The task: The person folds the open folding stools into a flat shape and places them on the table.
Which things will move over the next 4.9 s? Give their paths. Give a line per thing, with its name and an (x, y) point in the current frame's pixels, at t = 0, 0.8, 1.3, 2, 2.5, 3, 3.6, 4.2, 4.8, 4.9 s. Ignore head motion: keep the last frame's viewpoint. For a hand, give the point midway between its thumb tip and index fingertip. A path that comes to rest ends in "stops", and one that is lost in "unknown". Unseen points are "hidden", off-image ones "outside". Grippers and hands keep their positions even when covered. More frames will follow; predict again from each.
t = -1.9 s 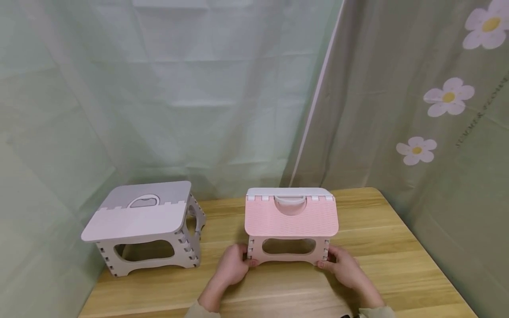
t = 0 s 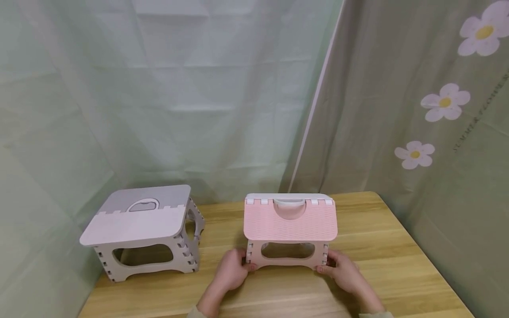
left hand: (247, 265) (247, 265) (248, 266) (247, 265) (247, 265) (246, 265) (246, 270) (246, 267) (246, 255) (246, 257)

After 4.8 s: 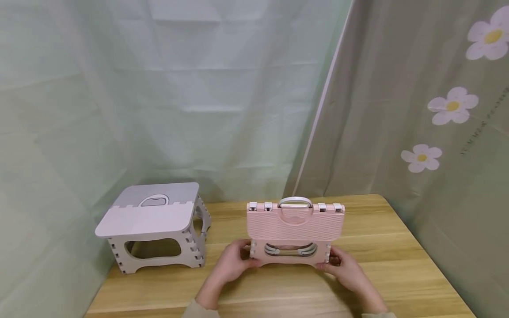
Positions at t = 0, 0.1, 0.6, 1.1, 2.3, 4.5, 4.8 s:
pink folding stool: (294, 232) (295, 232) (295, 234) (298, 234) (310, 232) (336, 240) (336, 239)
left hand: (251, 252) (251, 254) (251, 258) (256, 258) (276, 263) (307, 276) (305, 276)
right hand: (310, 259) (310, 259) (311, 261) (315, 258) (343, 263) unknown

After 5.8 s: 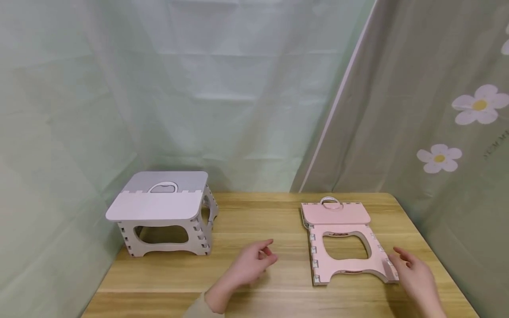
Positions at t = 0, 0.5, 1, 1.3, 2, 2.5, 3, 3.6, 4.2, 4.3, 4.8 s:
grey and white folding stool: (163, 212) (163, 212) (163, 212) (163, 212) (163, 212) (163, 212) (163, 212) (163, 212) (163, 212) (163, 212) (188, 212)
left hand: (267, 251) (205, 250) (138, 244) (108, 248) (115, 237) (123, 235) (127, 234) (128, 235) (140, 238) (141, 238) (154, 238)
right hand: (386, 249) (369, 240) (359, 240) (350, 241) (343, 249) (339, 250) (337, 252) (335, 254) (331, 254) (330, 254) (324, 252)

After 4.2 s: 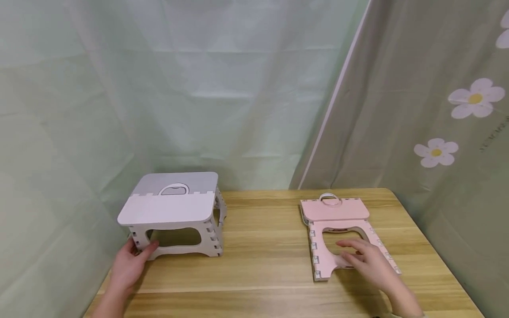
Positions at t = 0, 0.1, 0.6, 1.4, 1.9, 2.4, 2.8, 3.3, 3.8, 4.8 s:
grey and white folding stool: (173, 213) (173, 213) (190, 213) (221, 211) (234, 212) (244, 218) stops
left hand: (141, 239) (142, 239) (156, 239) (185, 236) (197, 236) (207, 243) (206, 250) (208, 253) stops
right hand: (332, 249) (331, 249) (325, 248) (301, 245) (278, 241) (270, 245) (271, 246) (271, 247) (270, 249) (271, 254)

